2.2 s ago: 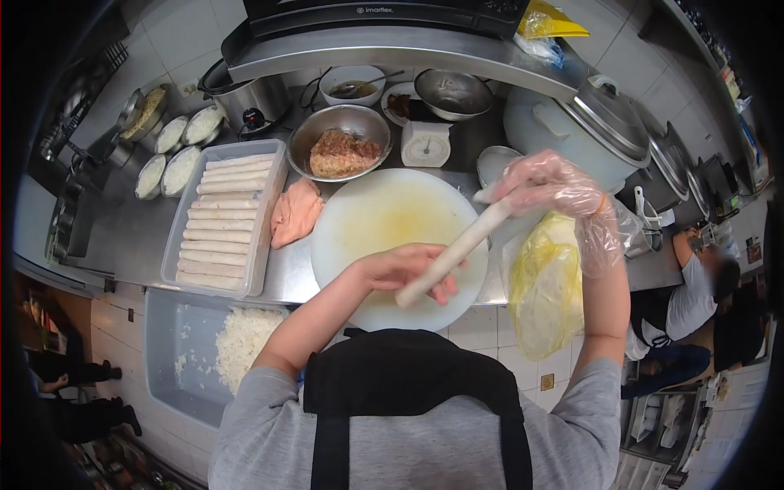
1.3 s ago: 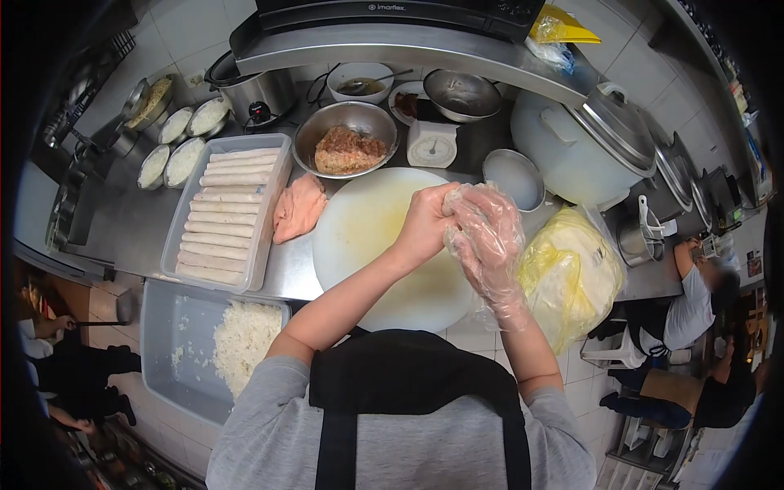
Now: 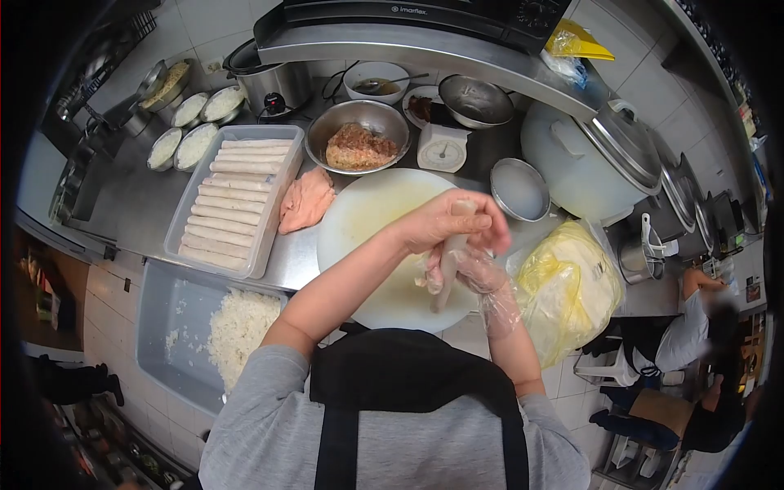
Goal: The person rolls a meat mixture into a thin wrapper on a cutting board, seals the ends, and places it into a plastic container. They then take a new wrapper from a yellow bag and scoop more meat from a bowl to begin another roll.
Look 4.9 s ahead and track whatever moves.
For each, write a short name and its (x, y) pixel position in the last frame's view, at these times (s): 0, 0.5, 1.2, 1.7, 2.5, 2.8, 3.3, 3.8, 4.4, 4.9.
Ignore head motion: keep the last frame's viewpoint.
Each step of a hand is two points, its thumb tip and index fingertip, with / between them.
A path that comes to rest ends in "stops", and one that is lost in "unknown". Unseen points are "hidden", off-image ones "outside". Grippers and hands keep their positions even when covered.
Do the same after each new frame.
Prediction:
rolled spring roll: (452, 255) (454, 214) (434, 218) (428, 217) (317, 214) (304, 256) (242, 165) (239, 151) (257, 145) (257, 145)
left hand: (494, 226)/(496, 226) (480, 228)/(471, 225) (460, 233)/(452, 233) (464, 227)/(459, 224) (221, 192)/(264, 170) (226, 257)/(276, 253) (209, 173)/(217, 165) (203, 158)/(208, 155) (245, 213)/(258, 188) (450, 234)/(467, 204)
right hand: (450, 256)/(440, 247) (459, 248)/(459, 217) (455, 242)/(444, 220) (466, 239)/(444, 210) (368, 253)/(346, 236) (339, 237)/(314, 219) (253, 175)/(254, 162) (256, 158)/(261, 154) (410, 222)/(421, 238) (598, 286)/(562, 267)

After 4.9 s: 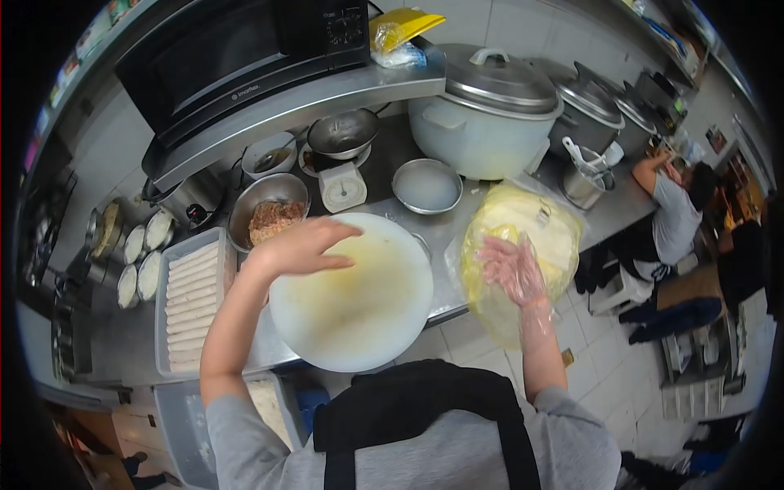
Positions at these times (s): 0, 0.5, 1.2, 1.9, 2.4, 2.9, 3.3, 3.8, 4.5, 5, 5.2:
clear plastic sheet with blue print: hidden hidden hidden hidden hidden hidden hidden hidden (397, 52) (377, 20) (312, 47)
left hand: (347, 265)/(355, 231) (397, 44)/(398, 39) (390, 47)/(384, 33) (381, 53)/(383, 44) (389, 31)/(387, 29) (383, 58)/(382, 56) (393, 28)/(386, 33) (410, 69)/(397, 52) (390, 36)/(384, 33) outside (192, 32)/(211, 35)
right hand: (528, 235)/(485, 237) (592, 270)/(576, 267) (592, 269)/(578, 265) (574, 267)/(562, 262) (574, 268)/(563, 264) (564, 263)/(553, 257) (565, 263)/(554, 256) (521, 201)/(506, 184) (438, 97)/(424, 88) (396, 71)/(387, 69) (413, 71)/(408, 51)

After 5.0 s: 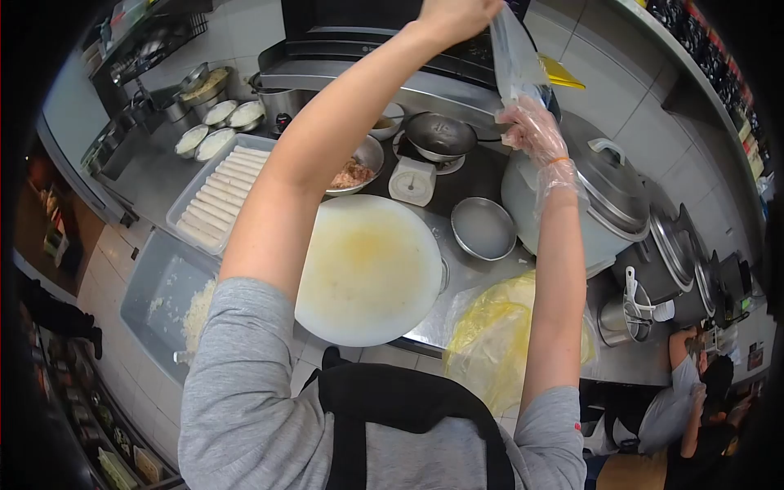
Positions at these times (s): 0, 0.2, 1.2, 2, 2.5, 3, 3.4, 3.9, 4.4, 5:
clear plastic sheet with blue print: (514, 51) (445, 42) (229, 170) (230, 234) (225, 210) (244, 202) (253, 196) (252, 194) (259, 176) (243, 200)
white and blue pack of plastic bags: (534, 104) (520, 100) stops
left hand: outside/(481, 6) outside (133, 157)/(136, 153) (186, 199)/(192, 193) (182, 180)/(187, 166) (185, 194)/(188, 186) (196, 216)/(188, 213) (192, 218)/(188, 213) (210, 189)/(209, 186) (187, 191)/(184, 191)
right hand: (510, 107)/(506, 102) (523, 114)/(531, 96) (208, 90)/(221, 91) (202, 258)/(201, 241) (238, 171)/(239, 170) (252, 140)/(261, 140) (260, 135)/(268, 136) (263, 129)/(270, 131) (264, 107)/(264, 107) (260, 132)/(266, 134)

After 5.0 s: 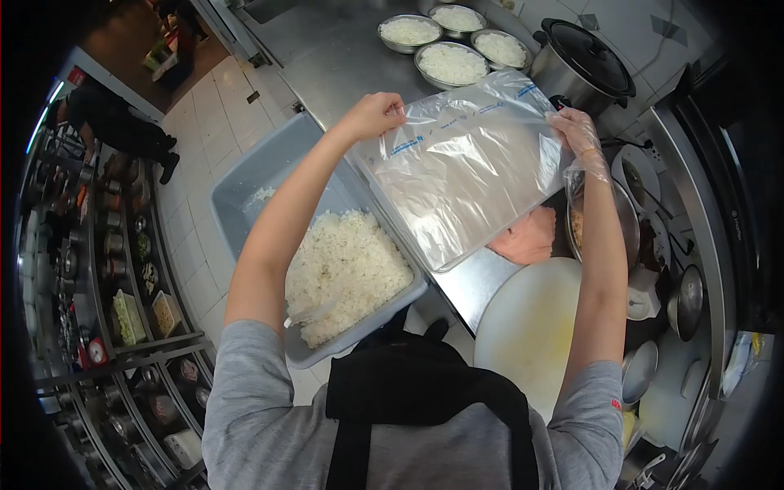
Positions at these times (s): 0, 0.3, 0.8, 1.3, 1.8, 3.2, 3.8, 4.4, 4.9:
yellow plastic bag of wrappers: (616, 443) (616, 443) (616, 443) (616, 443) (616, 443) (616, 443) (616, 443) (580, 460) (592, 468)
left hand: (406, 121)/(399, 117) (398, 130)/(401, 113) (406, 162)/(412, 147) (416, 239)/(415, 216) (411, 239)/(416, 216) (456, 150)/(458, 129) (510, 112)/(510, 100) (593, 456)/(600, 452) (600, 371)/(607, 390)
right hand: (549, 116)/(554, 125) (542, 111)/(548, 121) (542, 118)/(544, 124) (546, 107)/(566, 83) (518, 173)/(532, 159) (527, 185)/(541, 165) (575, 397)/(579, 391) (601, 477)/(601, 477) (590, 425)/(608, 414)

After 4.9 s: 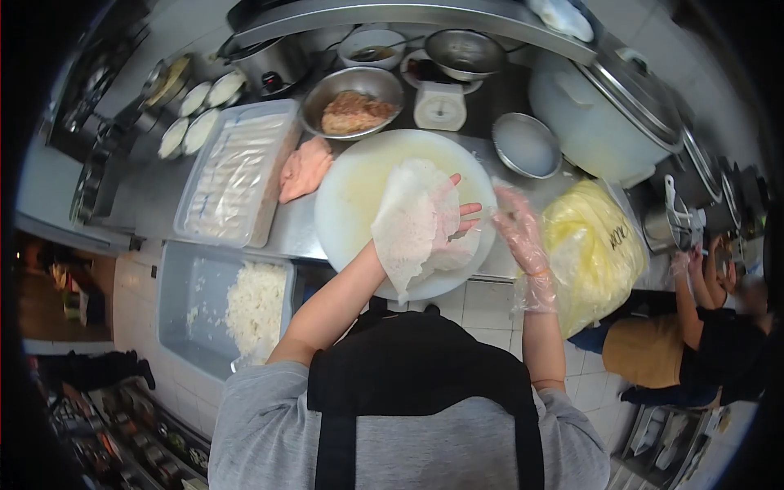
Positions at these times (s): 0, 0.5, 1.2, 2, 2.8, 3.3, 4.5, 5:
yellow plastic bag of wrappers: (588, 254) (588, 254) (588, 254) (601, 242) (595, 266) (596, 263) (587, 263) (607, 260)
thin white wrapper: (416, 223) (384, 171) (383, 221) (502, 251) hidden hidden hidden hidden
left hand: (414, 172)/(463, 178) (310, 186)/(372, 176) (389, 204)/(394, 194) (512, 236)/(517, 228) (550, 253)/(547, 221) (553, 241)/(550, 234) (562, 264)/(565, 250) (586, 211)/(582, 208)
right hand: (486, 218)/(496, 192) (395, 156)/(398, 166) (580, 260)/(600, 250) (654, 237)/(646, 237) (572, 331)/(578, 318) (558, 288)/(562, 278) (568, 272)/(577, 266) (622, 311)/(623, 309)

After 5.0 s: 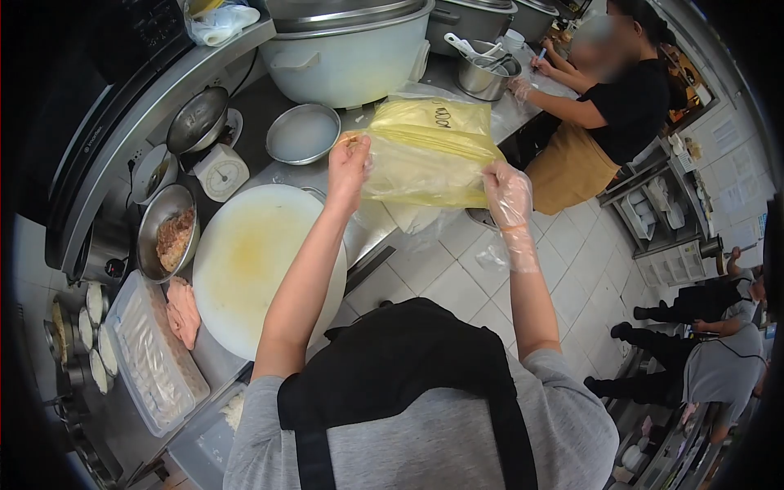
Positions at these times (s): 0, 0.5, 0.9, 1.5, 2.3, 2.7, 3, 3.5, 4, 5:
yellow plastic bag of wrappers: (431, 153) (430, 164) (425, 175) (411, 175) (416, 176) (419, 176) (419, 173) (411, 164) stops
left hand: (370, 139)/(368, 139) (368, 195)/(368, 175) (367, 177)/(362, 176) (326, 166)/(328, 169) (338, 165)/(335, 151) (393, 203)/(394, 188) (393, 165)/(398, 153) (379, 138)/(380, 135) (382, 136)/(382, 133) (386, 139)/(386, 135)
right hand: (489, 175)/(489, 172) (450, 205)/(458, 207) (385, 209)/(391, 205) (398, 232)/(402, 213) (435, 187)/(435, 172) (433, 176)/(432, 164) (406, 199)/(407, 192) (419, 169)/(422, 149) (416, 171)/(415, 149) (424, 161)/(424, 150)

